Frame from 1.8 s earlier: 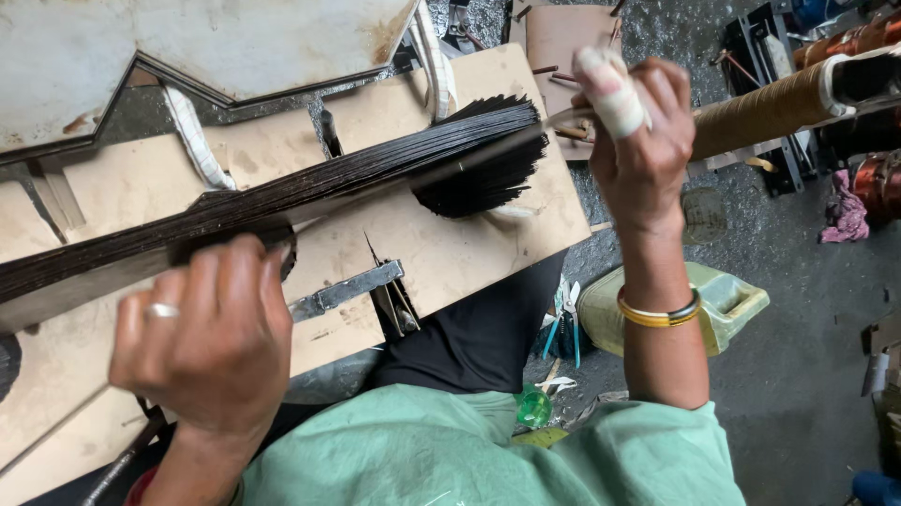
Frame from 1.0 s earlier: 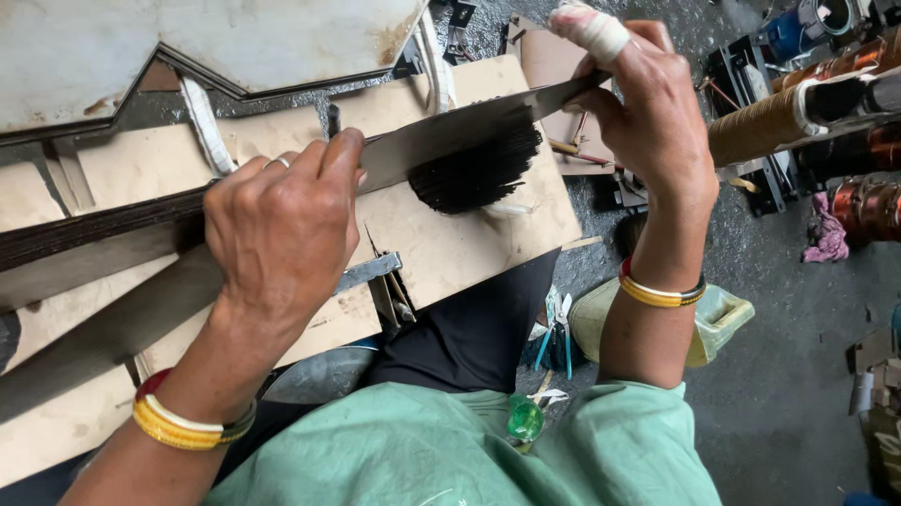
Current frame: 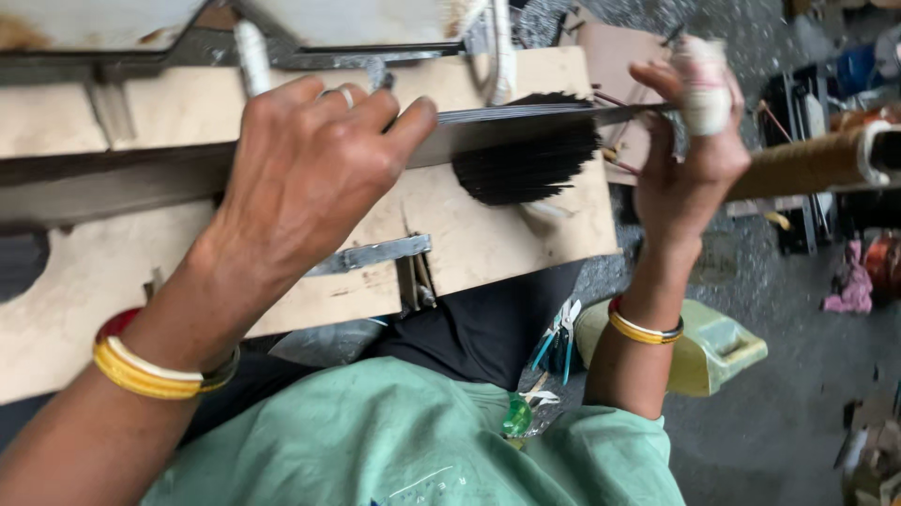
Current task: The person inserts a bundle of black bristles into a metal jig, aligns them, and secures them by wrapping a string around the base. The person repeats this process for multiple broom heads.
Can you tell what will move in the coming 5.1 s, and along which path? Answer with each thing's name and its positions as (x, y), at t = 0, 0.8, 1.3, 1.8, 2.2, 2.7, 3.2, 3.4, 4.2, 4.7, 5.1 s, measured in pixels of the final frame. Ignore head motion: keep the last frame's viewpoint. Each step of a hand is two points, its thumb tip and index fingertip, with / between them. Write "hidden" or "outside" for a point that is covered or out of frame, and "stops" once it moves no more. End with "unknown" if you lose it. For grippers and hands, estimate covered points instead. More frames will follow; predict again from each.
thin notched metal sheet: (324, 157) (192, 209) (192, 203) (181, 196) hidden hidden hidden hidden hidden hidden hidden
thin notched metal sheet: (275, 14) (275, 14) (275, 14) (275, 14) (275, 14) (275, 14) (275, 14) (275, 14) (275, 14) (296, 4) outside
left hand: (385, 130)/(397, 117) (155, 185)/(138, 205) (134, 174)/(152, 181) (164, 182)/(144, 152) (167, 208)/(84, 86) (143, 220)/(84, 103) (141, 248)/(105, 140) (135, 258)/(116, 151) (242, 143)/(153, 16) (284, 83)/outside (286, 77)/outside
right hand: (658, 103)/(675, 63) (636, 113)/(639, 74) (618, 115)/(615, 77) (564, 125)/(571, 74) (449, 188)/(375, 138) (439, 192)/(330, 158) (418, 166)/(327, 165) (413, 167)/(324, 166) (390, 108)/(377, 5) (347, 80)/outside (352, 62)/outside

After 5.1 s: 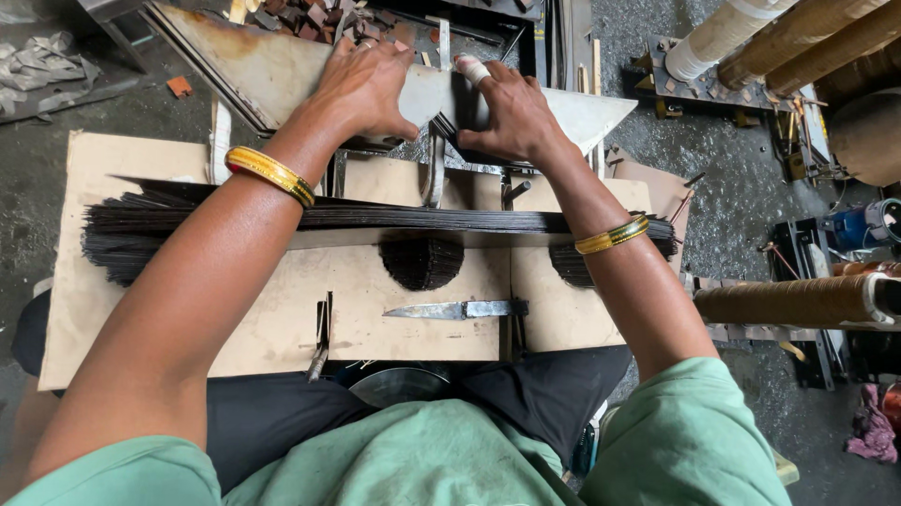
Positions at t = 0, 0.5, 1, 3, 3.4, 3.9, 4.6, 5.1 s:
thin notched metal sheet: (434, 91) (433, 81) (429, 81) (440, 67) (450, 80) (454, 82) (408, 88) (364, 318)
left hand: (417, 142)/(409, 51) (417, 137)/(415, 39) (423, 125)/(411, 48) (423, 130)/(429, 34) (421, 134)/(434, 41) (426, 134)/(438, 47) (390, 75)/(395, 35) (273, 337)/(276, 330)
right hand: (464, 141)/(473, 65) (466, 136)/(470, 35) (464, 130)/(476, 35) (465, 128)/(487, 56) (482, 62)/(471, 44) (496, 66)/(474, 25) (586, 122)/(567, 88) (497, 278)/(479, 258)

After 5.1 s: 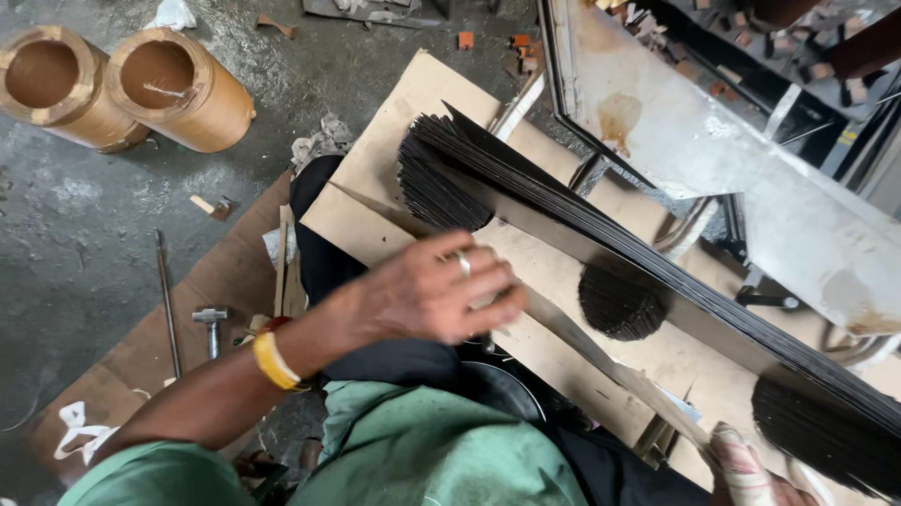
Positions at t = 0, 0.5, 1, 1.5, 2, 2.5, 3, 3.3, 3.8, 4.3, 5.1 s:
thin notched metal sheet: (542, 312) (563, 239) (591, 210) (621, 260) (628, 265) (628, 259) (632, 246) (628, 249) (628, 263) (617, 279) (610, 273)
left hand: (506, 281)/(515, 278) (396, 111)/(392, 119) (422, 84)/(409, 63) (385, 120)/(334, 88) (438, 140)/(421, 129) (449, 143)/(427, 136) (452, 143)/(430, 137) (449, 139)/(427, 136) (447, 138)/(427, 133) (440, 136)/(422, 141) (436, 147)/(416, 147)
right hand: (697, 368)/(701, 339) (706, 371)/(715, 335) (717, 324)/(732, 297) (736, 349)/(761, 328) (722, 365)/(748, 346) (714, 362)/(741, 342) (719, 356)/(738, 337) (723, 348)/(740, 324) (712, 366)/(734, 345) (705, 375)/(726, 355) (703, 373)/(721, 360)

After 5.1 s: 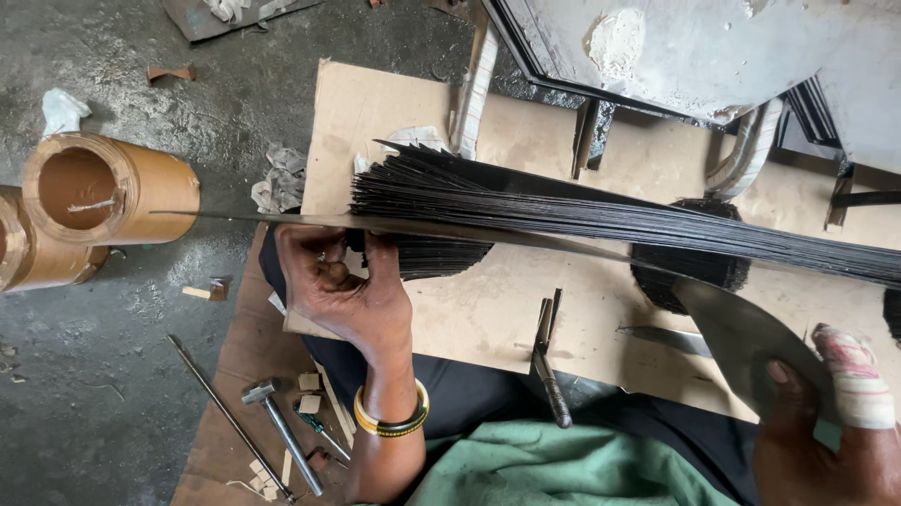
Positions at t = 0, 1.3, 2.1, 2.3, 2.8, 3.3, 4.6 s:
thin notched metal sheet: (641, 264) (641, 312) (642, 289) (644, 289) (646, 269) (657, 264) (661, 256)
left hand: (369, 225)/(345, 234) (386, 211)/(364, 225) (385, 226)/(356, 221) (390, 217)/(364, 229) (394, 211)/(373, 234) (396, 212)/(374, 227) (394, 214)/(374, 234)
right hand: (793, 373)/(816, 362) (673, 345)/(710, 293) (672, 313)/(706, 260) (670, 316)/(704, 263) (677, 297)/(704, 244) (685, 303)/(693, 239) (713, 278)/(720, 233)

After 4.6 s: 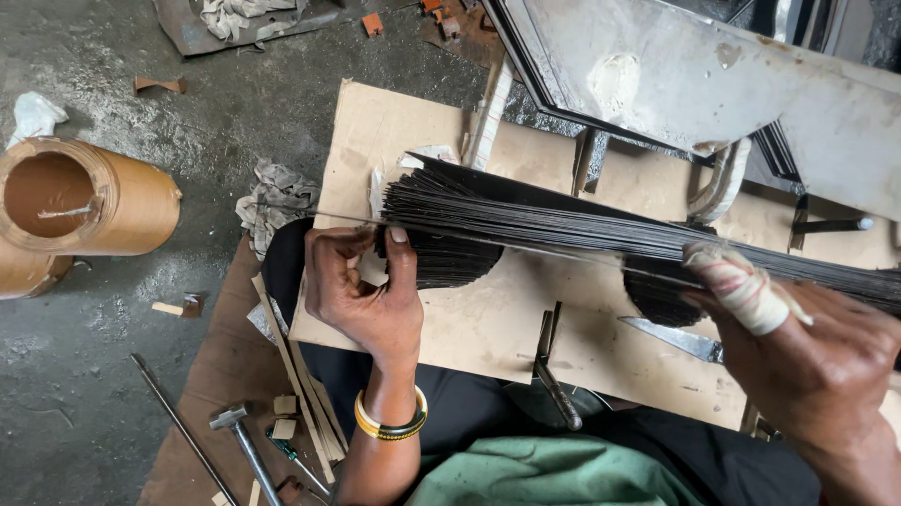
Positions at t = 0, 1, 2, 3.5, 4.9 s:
thin notched metal sheet: (648, 267) (640, 259) (616, 259) (682, 282) (674, 285)
knife with metal handle: (701, 346) (701, 346) (701, 346) (629, 350) (749, 355)
left hand: (391, 222)/(370, 241) (388, 223)/(368, 242) (345, 217)/(329, 202) (637, 257)/(632, 266) (629, 266)/(648, 252)
right hand: (694, 288)/(703, 246) (692, 274)/(670, 230) (747, 293)/(839, 264) (677, 390)/(688, 345) (814, 407)/(810, 382)

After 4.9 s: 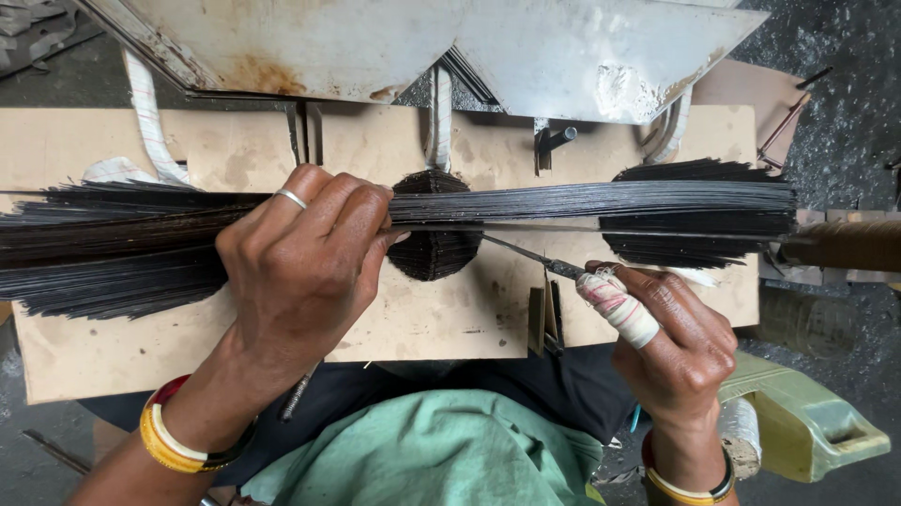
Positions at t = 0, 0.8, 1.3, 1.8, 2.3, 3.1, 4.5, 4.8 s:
knife with metal handle: (556, 266) (636, 314) (458, 326) stops
left hand: (388, 224)/(376, 207) (391, 223)/(370, 214) (270, 256)/(285, 141) (290, 257)/(307, 143) (315, 259)/(333, 151) (413, 117)/outside (411, 108)/outside (416, 105)/outside
right hand: (625, 293)/(594, 274) (691, 317)/(677, 316) (552, 285)/(581, 218) (571, 223)/(533, 166) (567, 206)/(555, 168) (486, 104)/outside (491, 80)/outside (490, 79)/outside

